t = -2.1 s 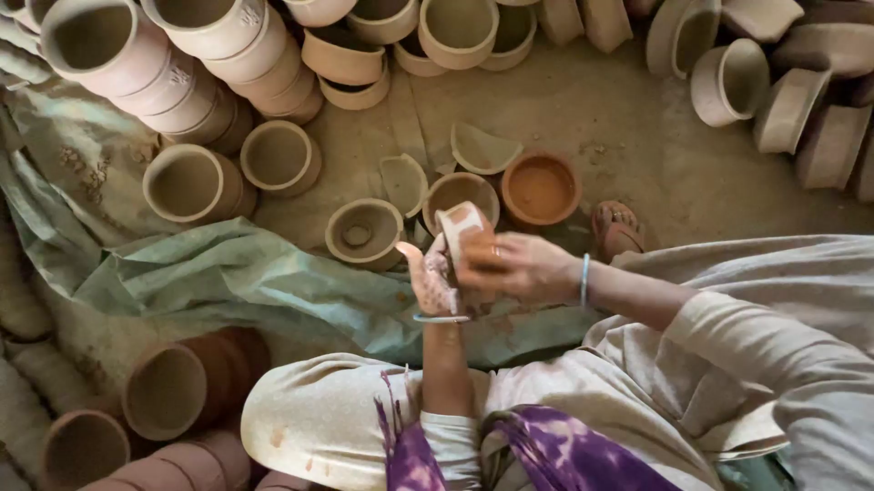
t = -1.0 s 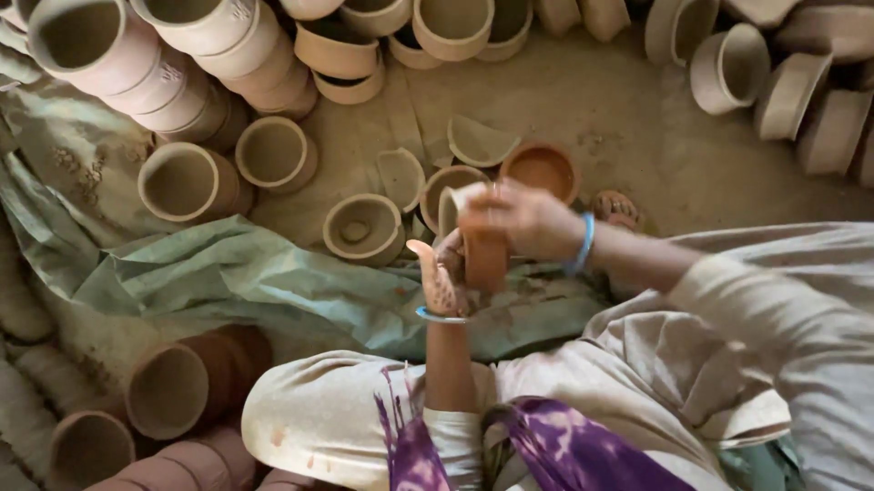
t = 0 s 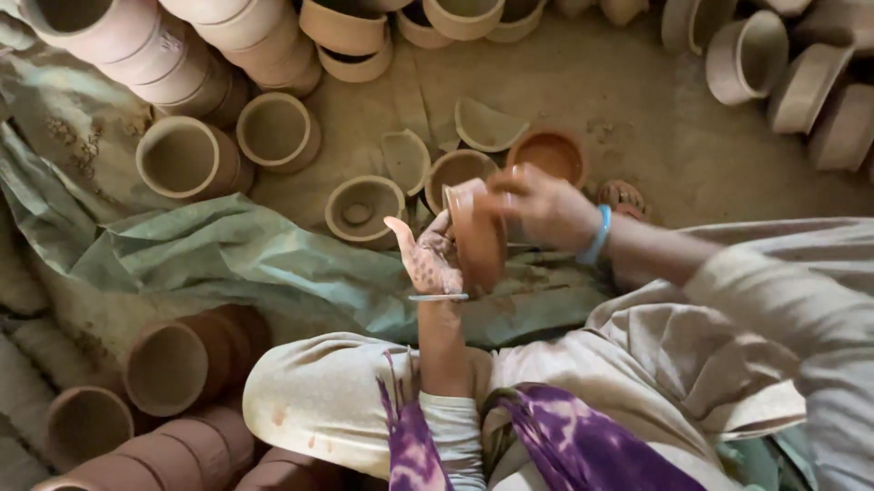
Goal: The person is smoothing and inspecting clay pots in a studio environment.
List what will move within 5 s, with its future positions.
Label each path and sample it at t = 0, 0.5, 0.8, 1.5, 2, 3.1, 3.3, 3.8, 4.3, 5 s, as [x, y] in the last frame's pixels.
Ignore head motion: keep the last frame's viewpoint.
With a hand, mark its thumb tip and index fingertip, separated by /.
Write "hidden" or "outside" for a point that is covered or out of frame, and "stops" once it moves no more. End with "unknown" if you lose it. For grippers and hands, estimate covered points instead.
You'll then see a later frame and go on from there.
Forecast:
clay bowl coated with orange slip: [475, 235] [464, 227] [461, 230] [476, 223] [469, 228] [473, 223] [460, 218] [457, 229] [458, 231] [470, 236]
orange slip-soaked cloth: [500, 191] [497, 190] [490, 264] [479, 188] [470, 210] [470, 180] [465, 242] [484, 252] [482, 226] [472, 196]
left hand: [384, 220]/[465, 197] [377, 224]/[450, 192] [378, 229]/[451, 199] [407, 228]/[474, 213] [389, 231]/[456, 213] [395, 233]/[466, 223] [382, 227]/[451, 209] [379, 232]/[442, 204] [376, 233]/[446, 201] [393, 231]/[460, 208]
right hand: [507, 252]/[482, 226] [515, 227]/[480, 213] [505, 276]/[473, 273] [488, 207]/[463, 194] [482, 229]/[457, 217] [483, 206]/[462, 194] [488, 265]/[458, 260] [501, 265]/[471, 258] [500, 244]/[470, 236] [485, 214]/[457, 203]

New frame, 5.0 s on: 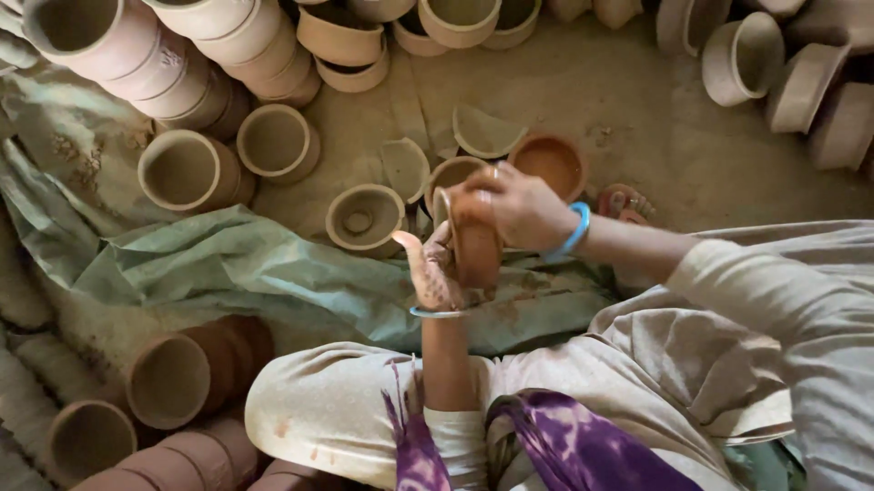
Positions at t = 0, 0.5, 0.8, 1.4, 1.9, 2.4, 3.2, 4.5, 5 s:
clay bowl coated with orange slip: [471, 239] [480, 227] [471, 238] [474, 235] [464, 235] [467, 244] [424, 195] [453, 193] [453, 193]
orange slip-soaked cloth: [472, 199] [468, 182] [480, 241] [474, 182] [465, 262] [503, 181] [508, 157] [460, 148] [485, 185]
left hand: [395, 236]/[461, 211] [384, 244]/[463, 238] [394, 237]/[459, 223] [405, 237]/[478, 224] [392, 243]/[457, 229] [362, 258]/[432, 240] [412, 161]/[426, 161] [371, 201]/[374, 169] [316, 236]/[322, 201]
right hand: [486, 217]/[457, 207] [476, 198]/[459, 194] [493, 260]/[468, 238] [489, 201]/[465, 182] [483, 285]/[456, 279] [506, 188]/[490, 180] [514, 172]/[498, 158] [457, 154]/[453, 142] [497, 204]/[479, 204]

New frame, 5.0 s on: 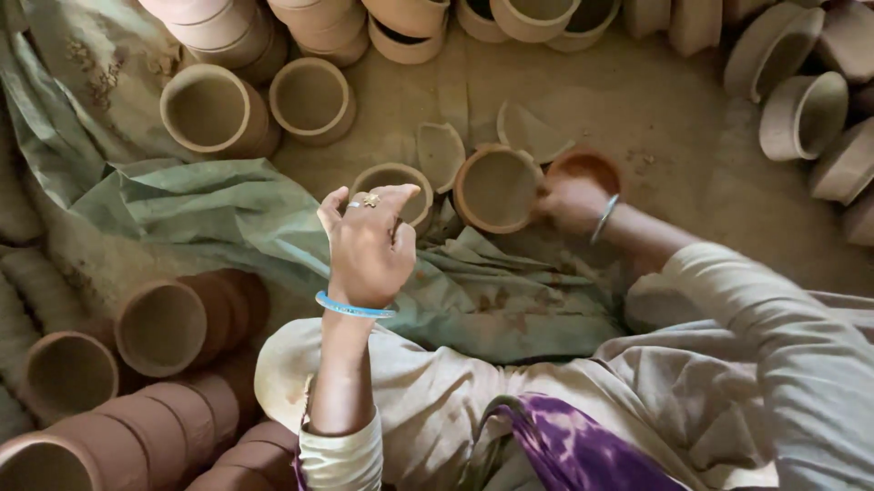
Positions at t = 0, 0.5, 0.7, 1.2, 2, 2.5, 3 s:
orange slip-soaked cloth: [545, 195] [450, 206] [456, 169] [505, 234] [488, 228] [463, 215] [514, 147]
right hand: [554, 217]/[533, 213] [467, 224]/[454, 218] [468, 190]/[452, 180] [508, 240]/[498, 228] [499, 235]/[474, 226] [483, 231]/[456, 225] [524, 161]/[502, 146]

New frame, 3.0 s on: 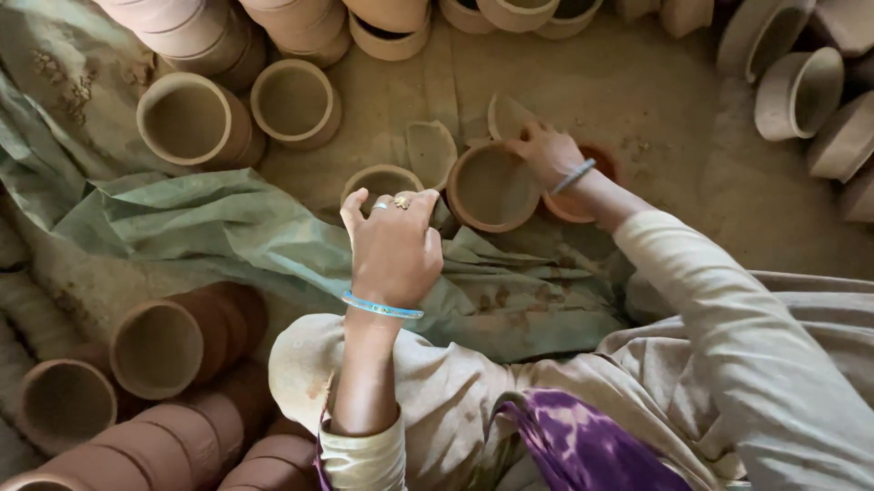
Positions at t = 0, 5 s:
pale clay bowl: [294, 102] [274, 109]
left hand: [424, 228]/[432, 194] [280, 119]/[267, 109]

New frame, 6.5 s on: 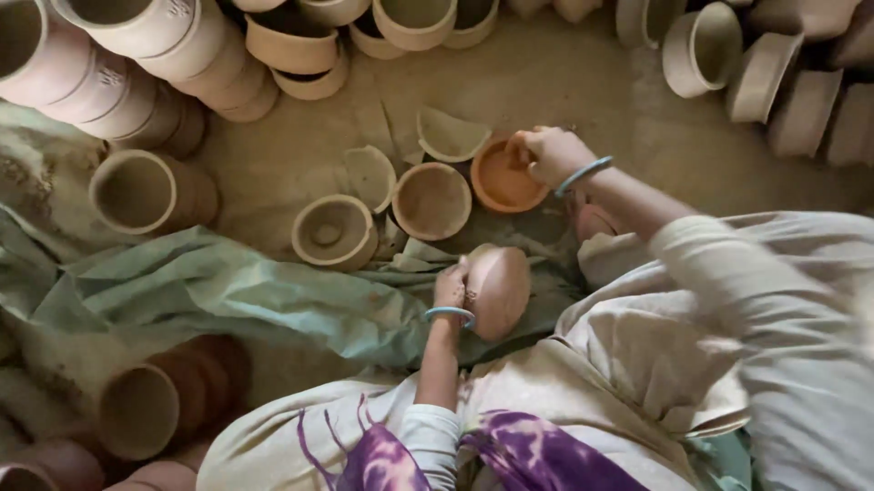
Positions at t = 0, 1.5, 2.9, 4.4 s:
pale clay bowl: [493, 291] [456, 266] [515, 290] [416, 243]
orange slip-soaked cloth: [516, 151] [507, 153] [542, 166] [430, 251]
left hand: [462, 257]/[470, 272] [505, 260]/[489, 237] [493, 278]/[504, 280] [361, 280]/[376, 246]
right hand: [534, 168]/[513, 155] [509, 165]/[499, 151] [538, 170]/[532, 153] [432, 281]/[425, 261]

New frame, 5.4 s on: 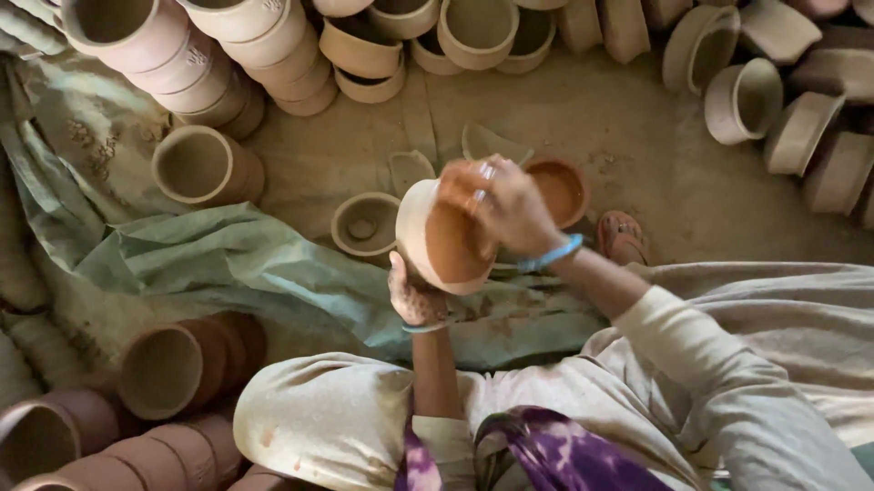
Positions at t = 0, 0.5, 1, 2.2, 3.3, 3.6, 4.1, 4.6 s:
pale clay bowl: [445, 235] [428, 232] [439, 235] [413, 226] [430, 223] [442, 236] [446, 229] [432, 225]
orange slip-soaked cloth: [463, 185] [465, 275] [462, 189] [463, 252] [448, 283] [439, 193] [426, 259] [490, 251]
left hand: [389, 258]/[411, 232] [374, 255]/[394, 228] [382, 259]/[398, 230] [372, 261]/[384, 230] [378, 258]/[390, 231] [384, 257]/[401, 228] [388, 259]/[414, 233] [376, 254]/[403, 217]
right hand: [459, 204]/[450, 186] [485, 297]/[456, 292] [456, 199]/[445, 180] [471, 262]/[459, 249] [456, 292]/[435, 287] [447, 217]/[427, 201] [427, 282]/[402, 271] [483, 256]/[485, 239]

